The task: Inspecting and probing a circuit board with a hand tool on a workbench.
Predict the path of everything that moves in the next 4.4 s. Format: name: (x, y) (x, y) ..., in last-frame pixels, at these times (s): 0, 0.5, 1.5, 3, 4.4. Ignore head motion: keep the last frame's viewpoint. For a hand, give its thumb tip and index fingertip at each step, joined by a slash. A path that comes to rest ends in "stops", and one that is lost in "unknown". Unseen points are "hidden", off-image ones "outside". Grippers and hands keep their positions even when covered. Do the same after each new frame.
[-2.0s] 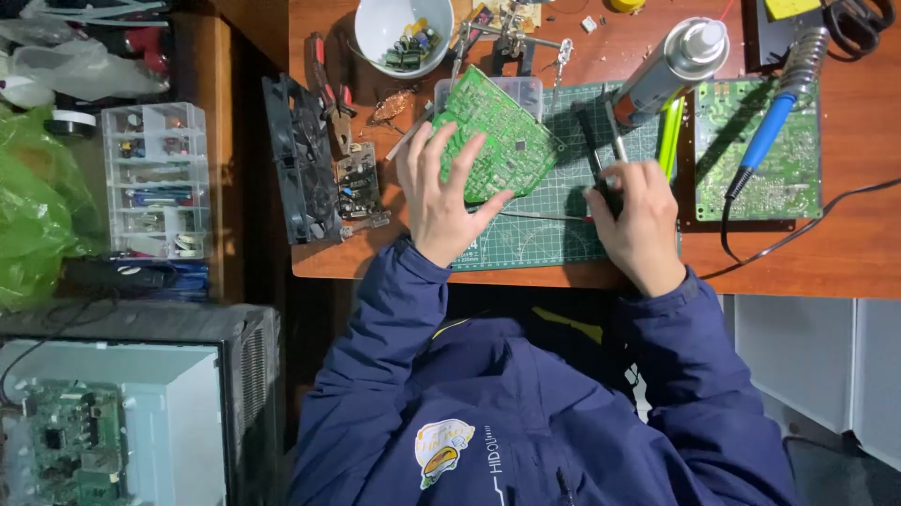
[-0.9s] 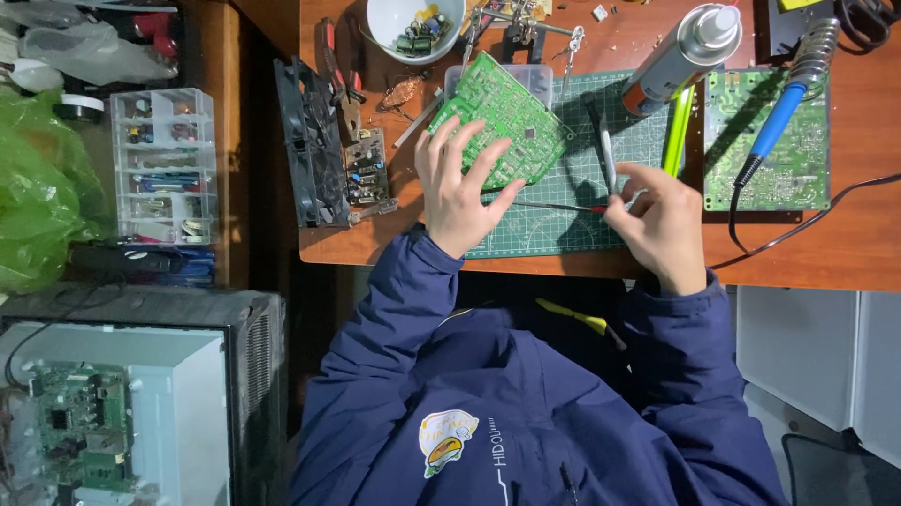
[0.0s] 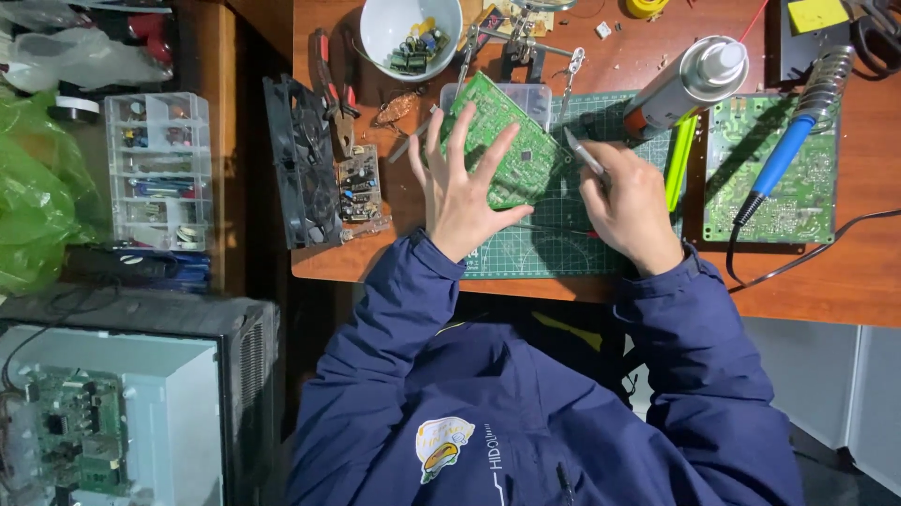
green circuit board with cut corner: (501, 143) (509, 146) (516, 112) (507, 122) (515, 126)
silver craft knife: (593, 164) (631, 156) (655, 153) (614, 160) (608, 168)
left hand: (525, 207)/(517, 128) (530, 207)/(522, 146) (525, 190)/(436, 144) (510, 182)/(449, 114) (506, 178)/(458, 101)
right hand: (591, 172)/(576, 154) (588, 167)/(578, 145) (607, 159)/(595, 144) (564, 178)/(568, 170) (564, 187)/(564, 187)

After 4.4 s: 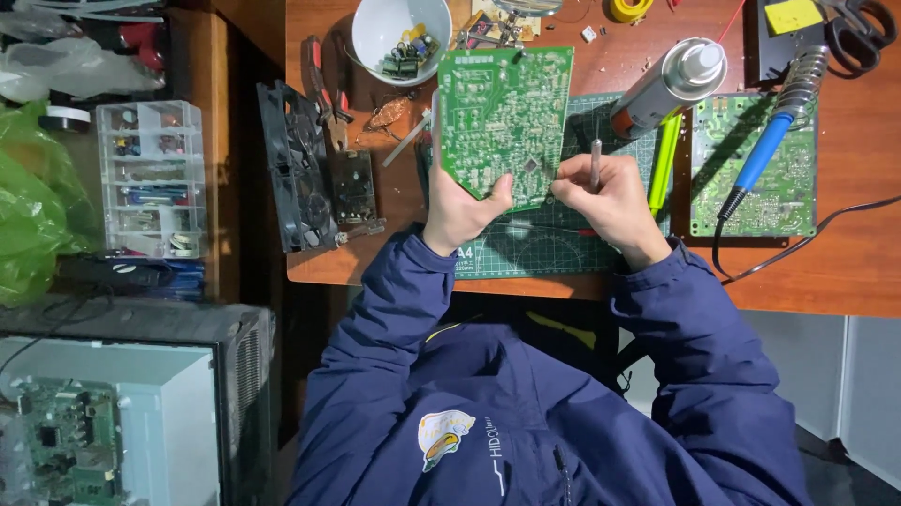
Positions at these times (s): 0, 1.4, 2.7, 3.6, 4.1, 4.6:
green circuit board with cut corner: (504, 125) (507, 126) (489, 128) (486, 128) (489, 127) (495, 128)
silver craft knife: (595, 164) (593, 164) (554, 179) (548, 184) (546, 184) (572, 165)
left hand: (497, 176)/(449, 102) (507, 185)/(445, 113) (504, 187)/(458, 134) (500, 183)/(453, 127) (497, 177)/(441, 112) (492, 174)/(436, 104)
right hand: (554, 184)/(554, 184) (554, 184)/(561, 185) (550, 177)/(543, 178) (546, 182)/(539, 182) (545, 184)/(540, 184) (575, 174)/(576, 160)

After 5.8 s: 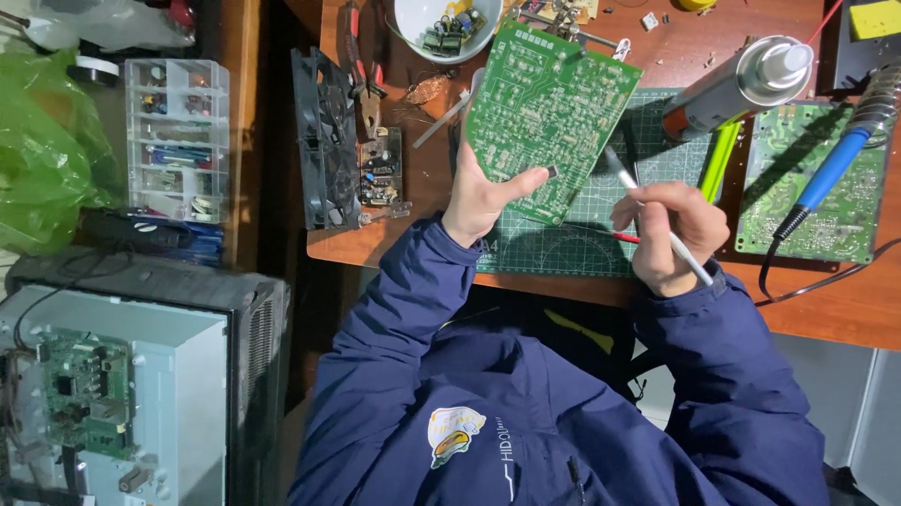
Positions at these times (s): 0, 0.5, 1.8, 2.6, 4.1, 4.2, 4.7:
green circuit board with cut corner: (546, 118) (559, 129) stops
silver craft knife: (659, 221) (634, 221) (634, 212) stops
left hand: (541, 166)/(485, 87) (535, 157)/(497, 77) (542, 158)/(499, 77) (543, 158)/(499, 77) (531, 149)/(499, 73) stops
right hand: (651, 199)/(634, 195) (600, 203)/(604, 193) (602, 197)/(605, 197) (598, 197)/(604, 198) stops

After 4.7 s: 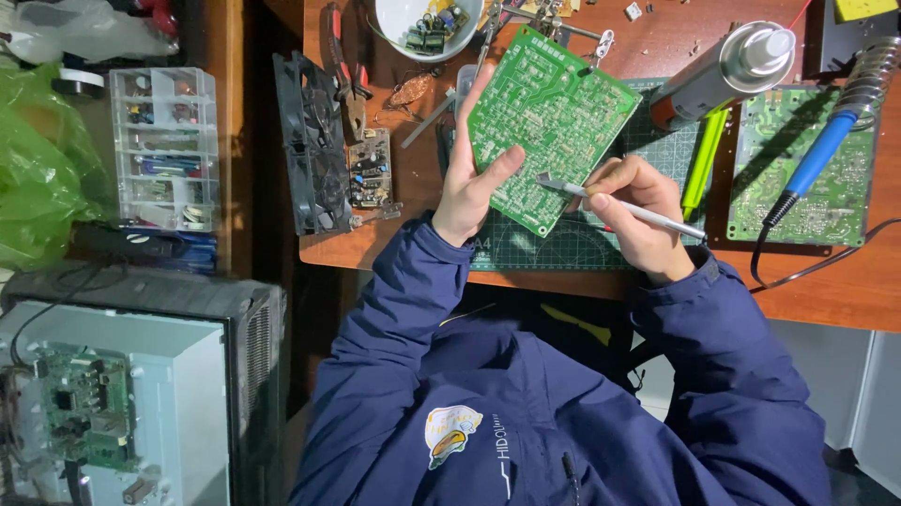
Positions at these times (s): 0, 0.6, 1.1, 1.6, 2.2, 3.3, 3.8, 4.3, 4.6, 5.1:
silver craft knife: (624, 207) (623, 209) (618, 209) (617, 210) (622, 210) (615, 206) (614, 208) (612, 209) (629, 203) (628, 183)
left hand: (516, 146)/(488, 73) (519, 145)/(489, 73) (515, 144)/(487, 76) (518, 143)/(488, 75) (514, 142)/(488, 73) (511, 137)/(483, 74) (510, 136)/(477, 73) (513, 137)/(484, 72) (516, 139)/(481, 75) (519, 151)/(461, 78)
right hand: (591, 196)/(595, 198) (589, 196)/(594, 200) (585, 199)/(586, 200) (584, 198)/(585, 199) (590, 198)/(590, 200) (586, 196)/(586, 195) (586, 196)/(587, 199) (581, 197)/(581, 196) (608, 187)/(599, 190) (605, 171)/(606, 160)

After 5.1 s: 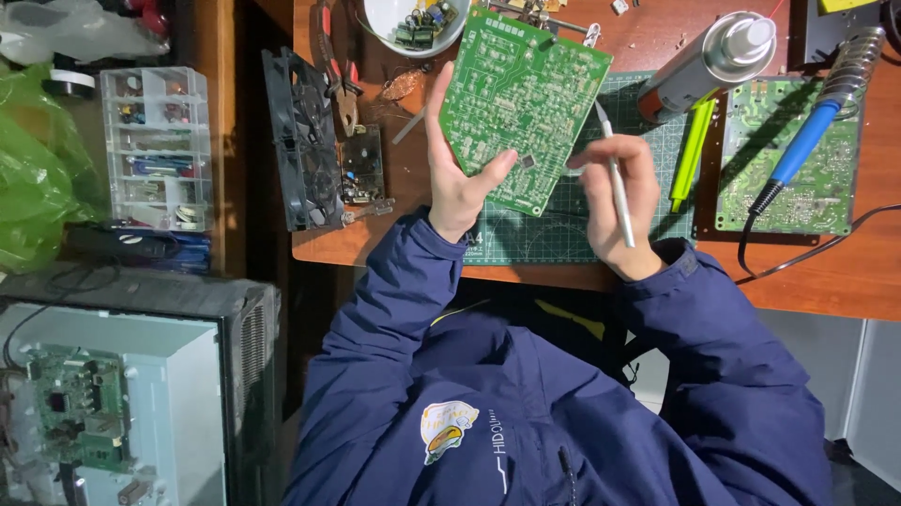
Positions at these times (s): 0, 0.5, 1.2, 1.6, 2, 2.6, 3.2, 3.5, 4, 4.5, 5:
green circuit board with cut corner: (522, 110) (538, 115) stops
silver craft knife: (615, 176) (602, 191) (601, 188) (597, 197) (594, 205) (593, 195) (594, 194) (592, 197) (592, 202) stops
left hand: (508, 145)/(448, 73) (529, 150)/(459, 72) (530, 149)/(447, 68) (532, 152)/(443, 71) (534, 153)/(450, 66) (527, 147)/(454, 70) (508, 148)/(458, 75) (515, 142)/(458, 73) (513, 144)/(460, 74) (516, 151)/(461, 74) (525, 148)/(472, 79)
right hand: (592, 164)/(593, 153) (572, 166)/(579, 173) (570, 162)/(580, 170) (564, 167)/(581, 173) (556, 175)/(578, 177) (553, 169)/(575, 171) (556, 170)/(574, 167) (555, 173)/(575, 170) (554, 176)/(577, 176) stops

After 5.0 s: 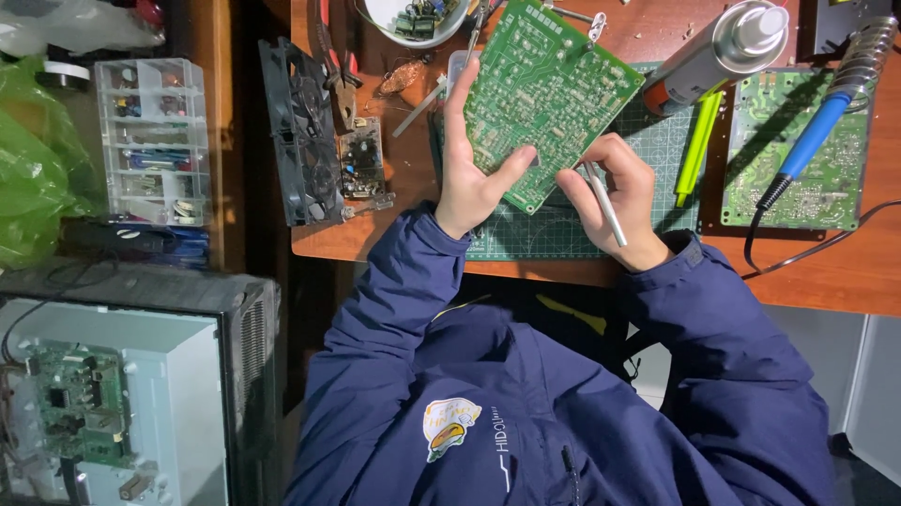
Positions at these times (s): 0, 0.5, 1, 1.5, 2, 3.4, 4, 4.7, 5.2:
left hand: (529, 141)/(475, 70) (539, 162)/(494, 79) (525, 153)/(492, 78) (521, 158)/(488, 76) (520, 161)/(487, 75) (523, 148)/(461, 65) (521, 145)/(461, 66) (511, 149)/(461, 67) (516, 153)/(464, 65)

